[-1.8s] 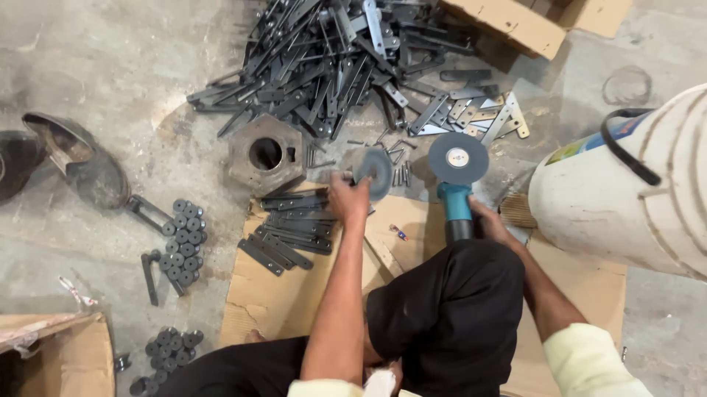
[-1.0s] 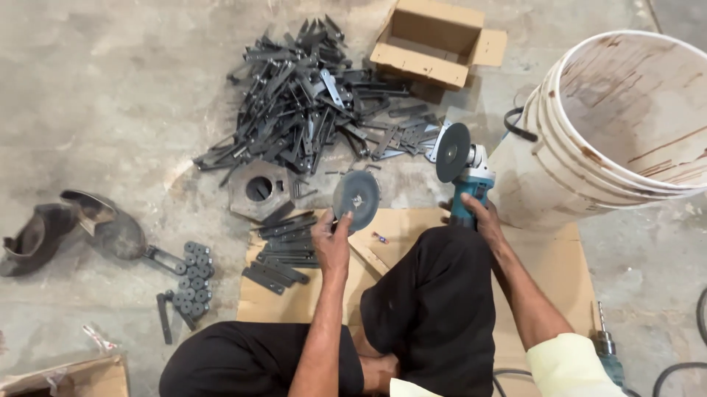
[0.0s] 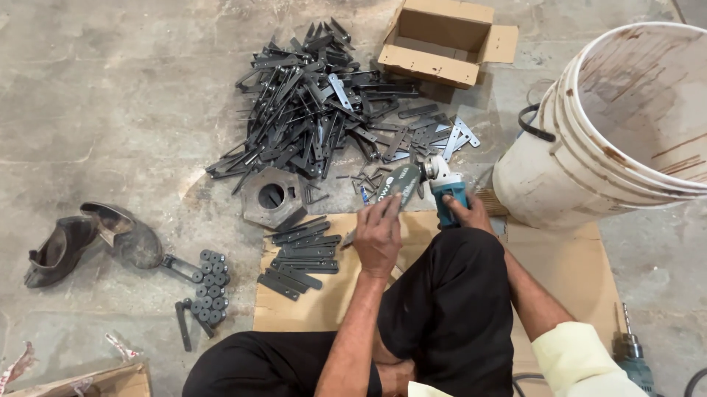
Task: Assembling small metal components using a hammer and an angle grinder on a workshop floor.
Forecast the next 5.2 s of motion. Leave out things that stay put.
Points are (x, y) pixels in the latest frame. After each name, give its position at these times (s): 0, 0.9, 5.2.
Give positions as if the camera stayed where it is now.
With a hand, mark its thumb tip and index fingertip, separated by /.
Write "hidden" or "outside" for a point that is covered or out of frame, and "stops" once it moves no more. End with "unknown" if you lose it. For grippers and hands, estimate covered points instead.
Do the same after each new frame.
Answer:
teal angle grinder: (446, 191) (448, 197) (461, 185)
loose grinding disc: (398, 187) (414, 196) hidden
left hand: (393, 213)/(398, 194) (402, 228)/(418, 205) unknown
right hand: (447, 196)/(448, 197) (447, 210)/(447, 204) unknown

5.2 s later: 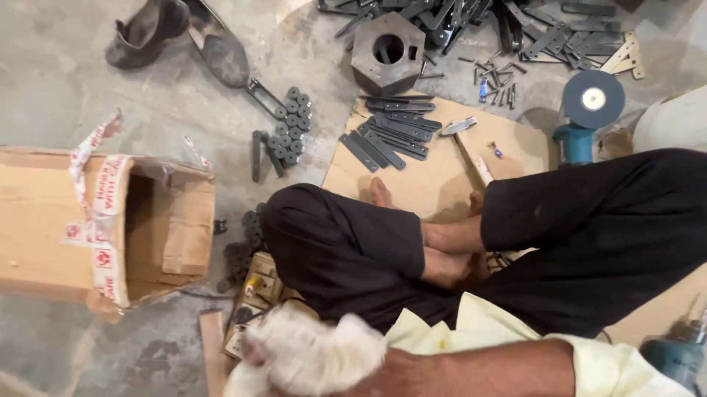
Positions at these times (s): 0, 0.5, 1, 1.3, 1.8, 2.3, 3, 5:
flat metal strip with holes: hidden hidden hidden hidden hidden (423, 98) (386, 77) (384, 81)

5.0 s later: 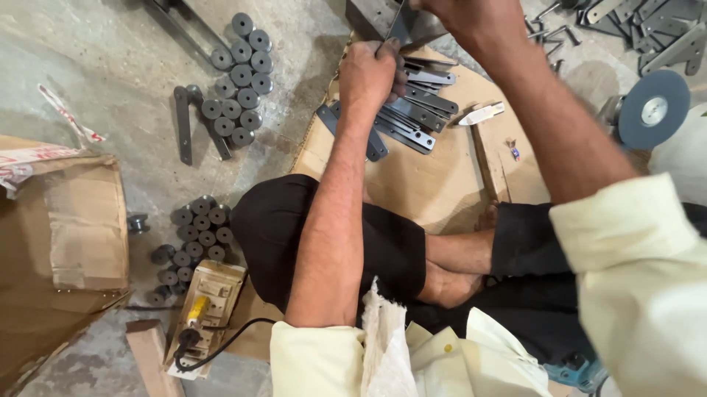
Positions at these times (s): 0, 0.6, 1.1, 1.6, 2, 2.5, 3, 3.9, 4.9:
wooden-handled hammer: (489, 154) (490, 146) (547, 35) (524, 22) (551, 28) (479, 38) (469, 34) (498, 43) (476, 134)
flat metal strip with holes: (398, 28) (399, 23) (398, 26) (402, 18) (401, 21) (407, 14) (404, 24) (413, 12) (446, 4)
left hand: (394, 37)/(400, 64) (395, 36)/(401, 62) (394, 38)/(401, 64) (397, 36)/(403, 65) (398, 35)/(404, 63) (401, 32)/(406, 61) (400, 32)/(405, 62) (408, 28)/(414, 51) (460, 20)/outside

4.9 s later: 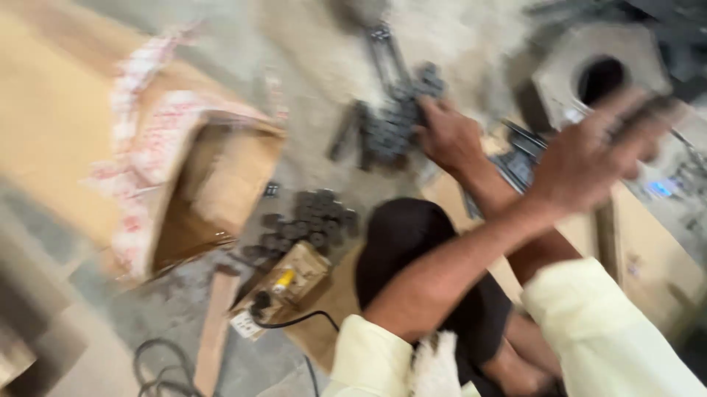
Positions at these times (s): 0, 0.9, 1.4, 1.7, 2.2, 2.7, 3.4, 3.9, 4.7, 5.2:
flat metal strip with holes: (641, 116) (625, 144) (634, 161) (623, 161) (606, 166) (558, 168) (554, 147) (556, 136) (554, 125) (551, 127)
flat metal strip with holes: hidden hidden hidden hidden hidden hidden hidden hidden (618, 165) (597, 137)
small grey roller wheel: hidden (685, 155) (658, 155) (661, 161) (647, 159) (591, 147) (587, 135) (586, 123) (583, 109) (576, 113)
small metal rivet pin: hidden (668, 131) (667, 147) (664, 155) hidden hidden hidden (587, 122) (583, 109) hidden
left hand: (654, 132)/(659, 111) (642, 126)/(614, 163) (651, 145)/(612, 176) (644, 144)/(608, 176) (625, 147)/(597, 184) (572, 144)/(569, 181) (543, 153)/(533, 165) (547, 139)/(539, 157) (549, 134)/(545, 151) (548, 133)/(542, 149)
right hand: (420, 135)/(423, 109) (705, 176)/(701, 148) (684, 175)/(677, 150) (673, 177)/(675, 154) (664, 169)/(652, 152) (620, 156)/(610, 152) (597, 156)/(619, 140) (564, 216)/(566, 193) (641, 153)/(631, 155) (604, 122)/(597, 134)

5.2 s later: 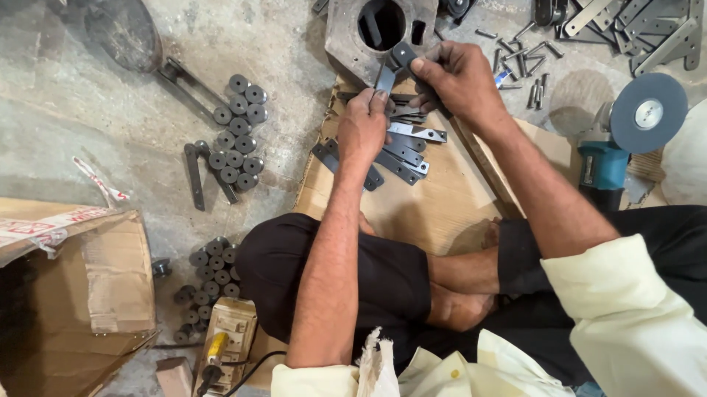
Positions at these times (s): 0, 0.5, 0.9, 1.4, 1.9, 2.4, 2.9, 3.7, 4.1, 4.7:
wooden-handled hammer: (484, 165) (484, 165) (484, 165) (470, 149) (461, 139) (455, 132) (486, 113) (463, 66) (470, 74) (453, 89)
flat metal strip with holes: (383, 83) (384, 82) (383, 83) (371, 93) (373, 86) (374, 77) stops
flat metal strip with holes: (420, 75) (426, 81) (429, 81) (383, 94) (382, 76) stops
left hand: (382, 91)/(389, 106) (382, 92)/(388, 107) (380, 93)/(388, 108) (370, 96)/(385, 104) (381, 89)/(383, 113) (381, 89)/(377, 126) (381, 88)/(376, 117) stops
right hand: (416, 60)/(420, 72) (416, 68)/(417, 66) (418, 66)/(426, 64) (385, 71)/(390, 92) (387, 67)/(390, 91) (444, 146)/(468, 120) (483, 125)/(489, 110) (455, 87)/(470, 72) (445, 86)/(465, 67) (451, 113)/(465, 88)

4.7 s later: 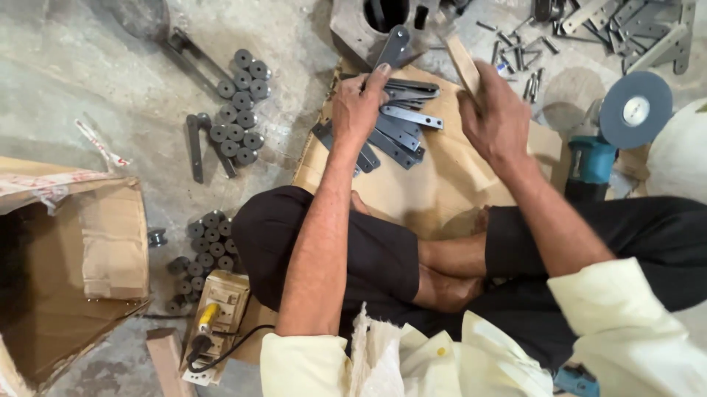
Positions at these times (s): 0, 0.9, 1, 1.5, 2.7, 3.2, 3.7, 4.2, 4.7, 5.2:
teal angle grinder: (599, 150) (599, 150) (599, 150) (659, 152) outside outside outside (677, 188) (683, 71) (648, 55)
wooden-handled hammer: (464, 66) (496, 153) stops
flat metal strip with holes: (386, 57) (356, 65) (396, 82) hidden (425, 44) (416, 65) (408, 83) (401, 100) (451, 47) (461, 52)
flat metal strip with holes: (391, 53) (353, 55) (382, 70) outside (432, 42) (376, 30) (392, 68) (404, 97) (457, 43) (464, 47)
small grey roller wheel: hidden (377, 33) (430, 34) hidden hidden hidden hidden hidden hidden hidden
left hand: (383, 65)/(381, 96) (333, 63)/(341, 102) (339, 112)/(344, 146) unknown

